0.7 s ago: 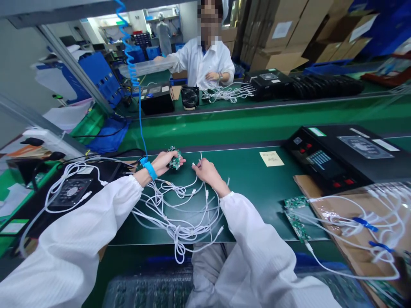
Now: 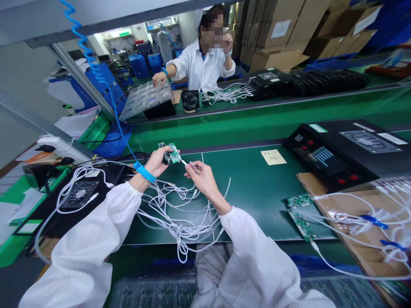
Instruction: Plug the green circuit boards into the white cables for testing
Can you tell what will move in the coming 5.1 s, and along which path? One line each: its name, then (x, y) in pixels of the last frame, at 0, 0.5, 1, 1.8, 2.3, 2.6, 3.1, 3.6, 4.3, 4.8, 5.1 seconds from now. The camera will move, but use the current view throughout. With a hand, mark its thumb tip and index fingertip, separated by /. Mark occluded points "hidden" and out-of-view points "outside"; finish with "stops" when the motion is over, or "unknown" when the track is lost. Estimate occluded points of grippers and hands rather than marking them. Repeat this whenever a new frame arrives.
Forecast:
stack of green circuit boards: (170, 154) (178, 157) (180, 158) (183, 157) (174, 148) (165, 147) (167, 147) (167, 144) (171, 143) (168, 141) (170, 139)
white cable with plug: (190, 169) (196, 166) (197, 166) (198, 171) (189, 168) (184, 166) (180, 169) (181, 171) (184, 169) (188, 165) (190, 165)
left hand: (174, 150)/(175, 147) (181, 149)/(181, 151) (191, 160)/(187, 157) (181, 152)/(181, 155) (177, 141)/(180, 143) (164, 138)/(168, 138) (166, 138)/(173, 139) (167, 134)/(173, 137) (172, 133)/(178, 138) (178, 132)/(172, 128) (180, 134)/(176, 140)
right hand: (185, 165)/(187, 167) (188, 160)/(188, 162) (191, 161)/(189, 163) (186, 151)/(186, 159) unknown

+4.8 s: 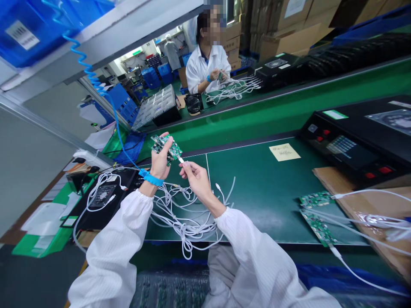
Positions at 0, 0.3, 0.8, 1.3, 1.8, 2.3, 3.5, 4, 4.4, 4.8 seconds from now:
stack of green circuit boards: (166, 146) (167, 145) (171, 149) (169, 150) (170, 151) (175, 152) (182, 158) (183, 158) stops
white cable with plug: (185, 167) (187, 166) (190, 168) (189, 168) (190, 168) (193, 164) (197, 164) hidden hidden hidden
thin grey cable: hidden hidden hidden hidden hidden (204, 163) (195, 158) stops
left hand: (173, 138)/(169, 134) (175, 139)/(172, 145) (180, 146)/(176, 156) (178, 146)/(173, 159) (179, 147)/(174, 160) (183, 150)/(179, 147) (189, 154)/(188, 152) (191, 155)/(190, 153) stops
right hand: (183, 161)/(178, 167) (185, 160)/(181, 164) (188, 161)/(184, 165) (186, 161)/(183, 164) (186, 161)/(184, 165) (200, 155)/(195, 153) (191, 156)/(186, 153) stops

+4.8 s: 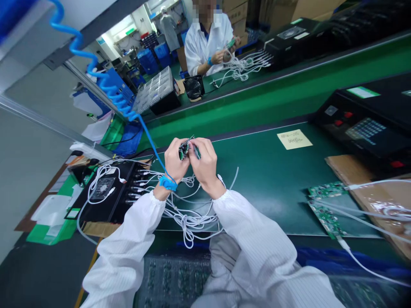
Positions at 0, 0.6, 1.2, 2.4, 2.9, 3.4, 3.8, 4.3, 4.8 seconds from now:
stack of green circuit boards: (184, 150) (170, 159) (177, 180) (194, 181) (189, 182) (179, 178) (171, 175) (174, 169) (176, 169)
small green circuit board: (196, 152) (194, 134) (198, 147) stops
thin grey cable: (193, 147) (192, 158) (190, 154) stops
white cable with plug: hidden hidden (199, 189) (199, 189) (199, 189) (190, 185) stops
left hand: (188, 147)/(191, 144) (182, 154)/(179, 151) (185, 177)/(187, 173) (199, 194)/(198, 186) (202, 194)/(197, 186) unknown
right hand: (191, 145)/(186, 143) (188, 136)/(187, 135) (208, 160)/(208, 159) (218, 174)/(214, 171) (213, 180)/(216, 178) (189, 183)/(189, 180) (190, 177)/(187, 177) (187, 176)/(186, 178) (186, 175)/(185, 178)

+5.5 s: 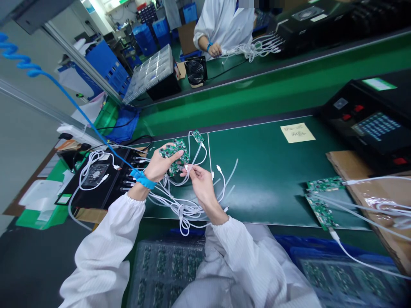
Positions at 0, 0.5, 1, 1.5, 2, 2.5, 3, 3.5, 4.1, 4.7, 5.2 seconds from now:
stack of green circuit boards: (175, 157) (177, 157) (179, 155) (183, 154) (193, 160) (196, 162) (195, 162) (196, 161) (195, 159) (195, 156) (201, 162)
small green circuit board: hidden hidden hidden hidden (202, 153) (204, 156) (205, 157) (205, 156) (211, 162) (208, 167) (210, 161)
white cable with plug: (187, 173) (188, 173) (191, 173) (191, 174) (196, 176) (199, 176) (199, 177) (200, 176) (205, 177) (211, 179) (211, 179)
thin grey cable: (197, 153) (197, 153) (205, 158) (211, 164) (217, 159) (219, 161) (218, 161) (217, 160) (217, 155) (220, 160) hidden
left hand: (187, 150)/(179, 150) (190, 153)/(180, 148) (192, 151)/(183, 150) (194, 153)/(187, 152) (204, 158)/(203, 157) (204, 160)/(205, 155) (205, 161)/(206, 156) (205, 160)/(209, 156) (205, 160)/(208, 155) (206, 160)/(203, 154) (211, 168)/(207, 160)
right hand: (186, 164)/(184, 166) (187, 163)/(185, 166) (187, 164)/(186, 169) (201, 162)/(199, 161) (209, 160)/(209, 153) (211, 161)/(206, 158) (210, 160)/(206, 159) (210, 157)/(206, 154) (210, 155)/(204, 153) (218, 158)/(216, 155) (227, 172)/(235, 171)

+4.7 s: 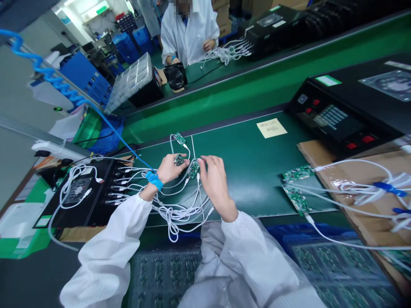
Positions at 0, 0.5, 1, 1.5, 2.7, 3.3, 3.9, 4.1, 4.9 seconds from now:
stack of green circuit boards: (180, 160) (185, 165) (194, 178) (184, 170) hidden (181, 156) (187, 154) (188, 154) (181, 150)
white cable with plug: (198, 181) (198, 181) hidden hidden (189, 175) (190, 178) (194, 181) (193, 181) (198, 178)
left hand: (190, 163)/(188, 157) (195, 170)/(192, 163) (203, 185)/(197, 180) (197, 180)/(193, 177) unknown
right hand: (199, 160)/(198, 157) (211, 172)/(218, 170) (212, 180)/(210, 172) (211, 185)/(209, 184) (187, 180)/(186, 175) (191, 180)/(188, 182) (193, 181)/(190, 189) (193, 181)/(191, 190) (194, 180)/(194, 180)

